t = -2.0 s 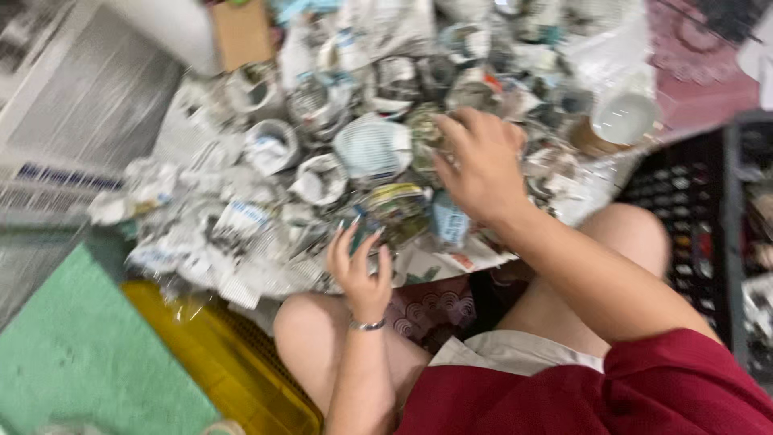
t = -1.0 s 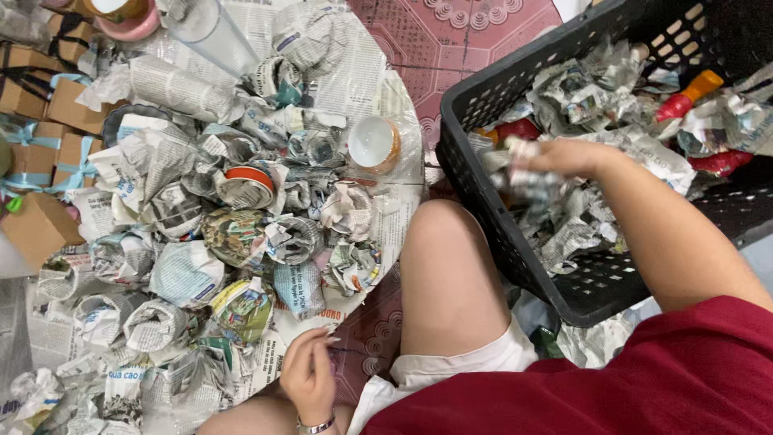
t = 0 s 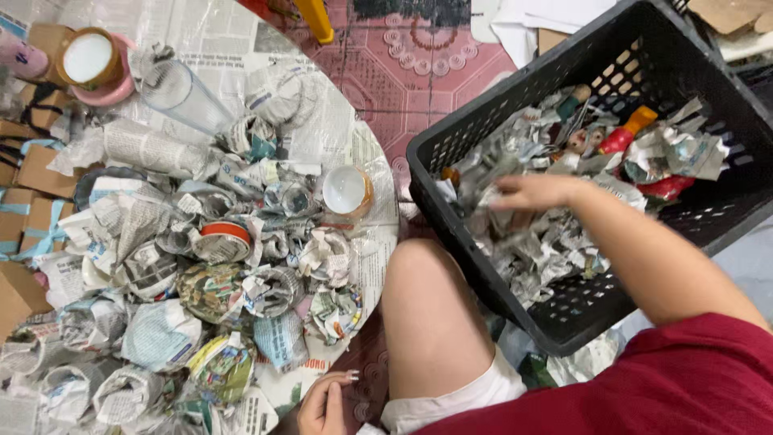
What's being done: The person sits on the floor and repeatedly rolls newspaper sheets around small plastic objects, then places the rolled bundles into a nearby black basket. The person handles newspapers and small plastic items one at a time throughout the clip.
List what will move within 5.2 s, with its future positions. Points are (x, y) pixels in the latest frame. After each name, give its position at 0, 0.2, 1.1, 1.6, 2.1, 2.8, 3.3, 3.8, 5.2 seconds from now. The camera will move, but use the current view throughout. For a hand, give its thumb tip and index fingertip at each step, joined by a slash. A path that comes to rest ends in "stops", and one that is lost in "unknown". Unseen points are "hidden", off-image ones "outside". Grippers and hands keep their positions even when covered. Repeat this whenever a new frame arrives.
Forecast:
newspaper sheet with blue headline and photo: (618, 193) (618, 193) (618, 193) (618, 193) (618, 193) (618, 193) (618, 193) (601, 192) (536, 225)
bunch of crumpled newspaper scraps: (501, 175) (534, 143) (541, 188) (500, 170) (493, 164) (514, 147) (538, 119) stops
left hand: (335, 380)/(344, 377) (336, 385)/(345, 381) (343, 367)/(349, 363) (338, 381)/(344, 378) (391, 321)/(398, 316) (537, 272)/(518, 256) (538, 267)/(520, 250) (530, 272)/(515, 255) (527, 272)/(513, 251)
right hand: (492, 196)/(500, 174) (557, 115)/(569, 112) (537, 149)/(533, 153) (527, 123)/(547, 106) (537, 171)/(524, 166) (547, 120)/(550, 111) (512, 141)/(513, 137) (614, 221)/(641, 197) (540, 267)/(538, 249)

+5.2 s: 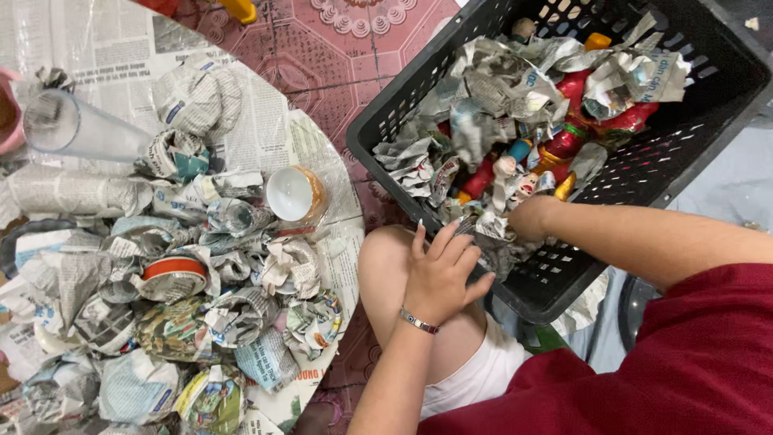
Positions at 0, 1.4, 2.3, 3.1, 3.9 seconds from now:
newspaper sheet with blue headline and photo: (507, 205) (547, 170) (502, 193) (699, 167) (547, 201)
left hand: (492, 274)/(476, 253) (504, 222)/(491, 190) (431, 194)/(440, 178) (530, 223)/(503, 156) (513, 300)/(520, 282)
right hand: (517, 249)/(514, 228) (589, 152)/(569, 127) (541, 154)/(541, 139) outside (648, 103)/(649, 106)

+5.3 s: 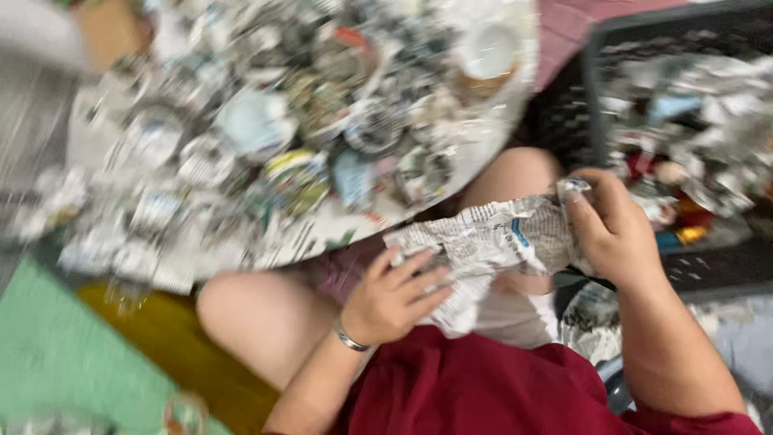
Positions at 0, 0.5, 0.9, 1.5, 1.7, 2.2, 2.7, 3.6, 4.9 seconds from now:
newspaper sheet with blue headline and photo: (483, 248) (315, 315) (279, 330) (300, 335) (276, 337) (262, 330) (259, 315) (260, 321) hidden
left hand: (426, 301)/(444, 288) (230, 421)/(241, 395) (250, 343)/(222, 342) (285, 310)/(230, 316) (283, 313)/(236, 307) (284, 311)/(234, 305) (290, 307)/(241, 304) (288, 313)/(239, 310) unknown
right hand: (566, 206)/(573, 182) (346, 259)/(344, 254) (351, 289)/(353, 286) (372, 330)/(383, 331) (368, 292)/(361, 287) (334, 76)/(335, 53) (339, 27)/(339, 4) outside outside

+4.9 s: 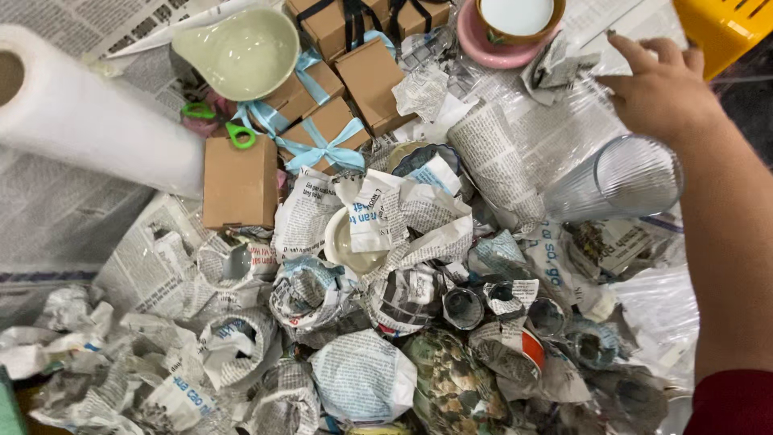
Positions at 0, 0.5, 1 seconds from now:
small crumpled newspaper piece: (558, 69) (642, 38) outside
right hand: (609, 94)/(597, 74) (688, 70)/(697, 59) outside

